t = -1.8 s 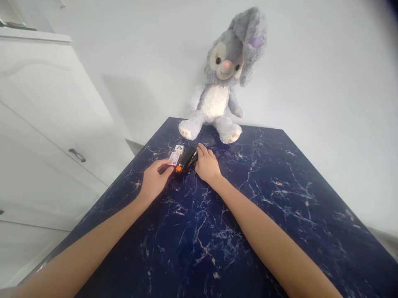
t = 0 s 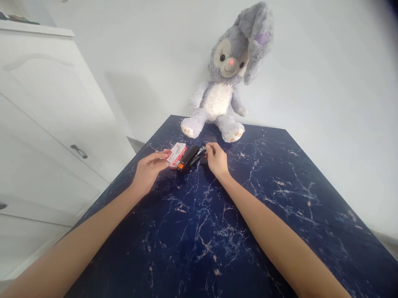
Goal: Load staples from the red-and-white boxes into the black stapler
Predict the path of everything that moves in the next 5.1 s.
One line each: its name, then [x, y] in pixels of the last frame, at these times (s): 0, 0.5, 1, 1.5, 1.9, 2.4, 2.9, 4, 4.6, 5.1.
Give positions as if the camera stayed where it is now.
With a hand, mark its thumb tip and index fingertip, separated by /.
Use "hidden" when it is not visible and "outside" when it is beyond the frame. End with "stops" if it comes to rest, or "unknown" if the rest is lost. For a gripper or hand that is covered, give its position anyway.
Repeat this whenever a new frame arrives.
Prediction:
red-and-white staple box: [176, 154] [181, 166] [173, 162] [177, 165] [177, 164] [176, 162] [175, 163] [182, 164] [180, 168] [173, 158]
silver strip of staples: [203, 148] [194, 149] [186, 155] hidden hidden hidden hidden hidden hidden hidden
left hand: [170, 163]/[168, 158] [172, 166]/[172, 165] [161, 164]/[167, 159] [165, 166]/[170, 167] [165, 164]/[171, 161] [165, 162]/[171, 158] [165, 161]/[171, 158] [179, 172]/[181, 161] [180, 175]/[177, 161] [169, 166]/[174, 157]
right hand: [209, 145]/[206, 147] [198, 151]/[197, 147] [192, 156]/[187, 153] [188, 158]/[188, 154] [188, 157]/[189, 156] [192, 156]/[192, 152] [187, 159]/[188, 158] [188, 158]/[186, 155] [186, 162]/[185, 154] [207, 156]/[208, 144]

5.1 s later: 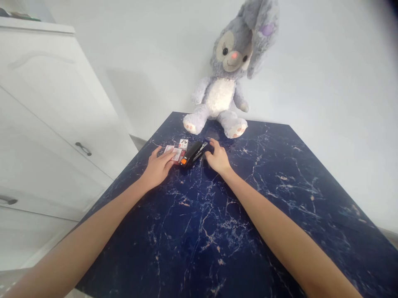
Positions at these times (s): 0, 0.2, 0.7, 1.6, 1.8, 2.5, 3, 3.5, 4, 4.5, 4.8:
red-and-white staple box: [176, 154] [176, 154] [177, 153] [174, 154] [171, 153] [167, 156] [177, 168] [171, 159] [193, 168] stops
left hand: [172, 162]/[176, 153] [178, 167]/[181, 155] [179, 166]/[182, 157] [173, 162]/[176, 157] [168, 158]/[171, 153] [170, 161]/[173, 158] [176, 172]/[179, 171] [172, 162]/[173, 160] [230, 224]/[239, 219] [236, 228]/[243, 226] [235, 229]/[243, 228]
right hand: [209, 152]/[210, 139] [206, 155]/[207, 139] [204, 158]/[202, 141] [202, 158]/[199, 144] [202, 158]/[198, 145] [202, 157]/[200, 143] [204, 155]/[201, 146] [206, 154]/[202, 148] [246, 205]/[240, 204] [247, 217]/[237, 213] [246, 217]/[237, 214]

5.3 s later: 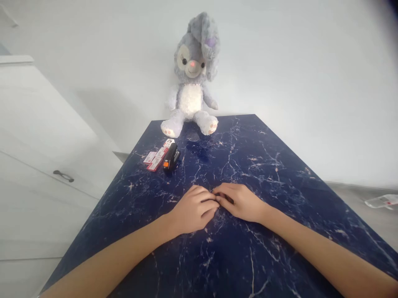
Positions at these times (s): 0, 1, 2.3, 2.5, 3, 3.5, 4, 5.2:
black stapler with orange button: [170, 158] [170, 158] [170, 158] [172, 159] [210, 202] [206, 186] stops
red-and-white staple box: [154, 163] [154, 163] [154, 163] [160, 165] [200, 199] hidden hidden [186, 178]
red-and-white staple box: [162, 152] [162, 152] [162, 152] [162, 152] [183, 164] [207, 177] [236, 193] [230, 208]
small white box with black picture: [169, 143] [169, 143] [165, 146] [177, 152] [231, 180] [226, 177] stops
flat white label pack with red border: [150, 157] hidden hidden hidden [202, 189] [200, 176] stops
right hand: [219, 198]/[214, 197] [219, 198]/[213, 200] [219, 197]/[212, 199] [219, 197]/[212, 199] [234, 189]/[223, 173] [226, 185]/[222, 171] [236, 178]/[230, 171] [237, 215]/[237, 207]

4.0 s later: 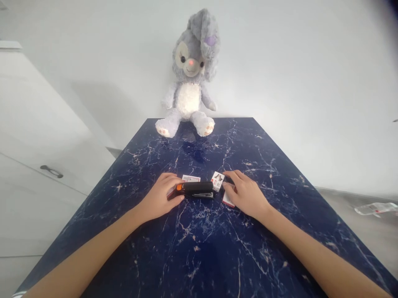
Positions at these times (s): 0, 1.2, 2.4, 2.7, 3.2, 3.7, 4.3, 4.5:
red-and-white staple box: hidden [171, 186] [207, 236] [209, 221] [209, 221] [207, 222] [197, 215] [201, 214]
red-and-white staple box: [228, 199] [219, 217] [215, 204] stops
left hand: [180, 196]/[186, 185] [173, 192]/[181, 182] [199, 246]/[205, 229] [191, 223]/[205, 208] [195, 221]/[206, 212] [194, 218]/[200, 215] [186, 202]/[192, 205] [188, 205]/[195, 206]
right hand: [229, 183]/[224, 175] [227, 224]/[228, 215] [215, 241]/[207, 221] [217, 231]/[211, 210] [216, 232]/[212, 210] [215, 237]/[211, 210] [218, 232]/[215, 212] [220, 227]/[215, 213]

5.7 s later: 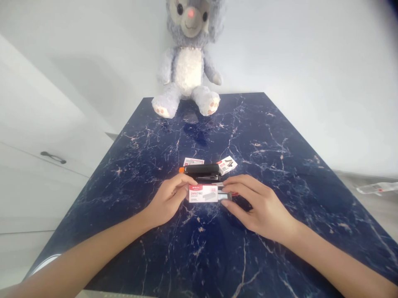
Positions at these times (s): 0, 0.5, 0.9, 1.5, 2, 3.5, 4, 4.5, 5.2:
black stapler with orange button: [201, 172] [201, 172] [201, 172] [201, 172] [201, 172] [208, 180] stops
red-and-white staple box: [203, 194] [203, 192] [201, 190] [207, 192] [210, 211] [200, 215] stops
silver strip of staples: hidden hidden [229, 181] [225, 177] hidden hidden hidden [237, 185] [232, 181]
left hand: [187, 186]/[195, 187] [188, 185]/[195, 187] [188, 183]/[193, 185] [194, 190]/[197, 189] [202, 222]/[215, 199] [184, 183]/[191, 173] stops
right hand: [229, 201]/[224, 192] [232, 194]/[227, 194] [240, 187]/[238, 188] [230, 195]/[231, 187] [225, 204]/[227, 203] [238, 183]/[234, 184] [238, 191]/[231, 180] [242, 186]/[240, 187] [233, 188]/[230, 177]

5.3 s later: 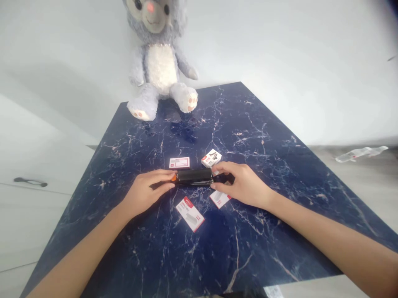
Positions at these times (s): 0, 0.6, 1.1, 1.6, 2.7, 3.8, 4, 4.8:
black stapler with orange button: [193, 177] [189, 176] [185, 172] stops
silver strip of staples: [216, 174] [213, 172] [221, 164] [213, 171] [215, 171] [210, 170] [211, 172] [214, 172]
left hand: [172, 185]/[175, 177] [168, 182]/[171, 175] [165, 179]/[167, 173] [167, 180]/[167, 174] [167, 181]/[168, 174] [167, 181]/[168, 174] [167, 181]/[168, 174] [169, 182]/[170, 167]
right hand: [216, 184]/[212, 174] [224, 179]/[219, 173] [223, 167]/[220, 161] [216, 174]/[212, 172] [218, 174]/[212, 172] [218, 171]/[211, 169] [217, 173]/[211, 171] [226, 172]/[222, 165]

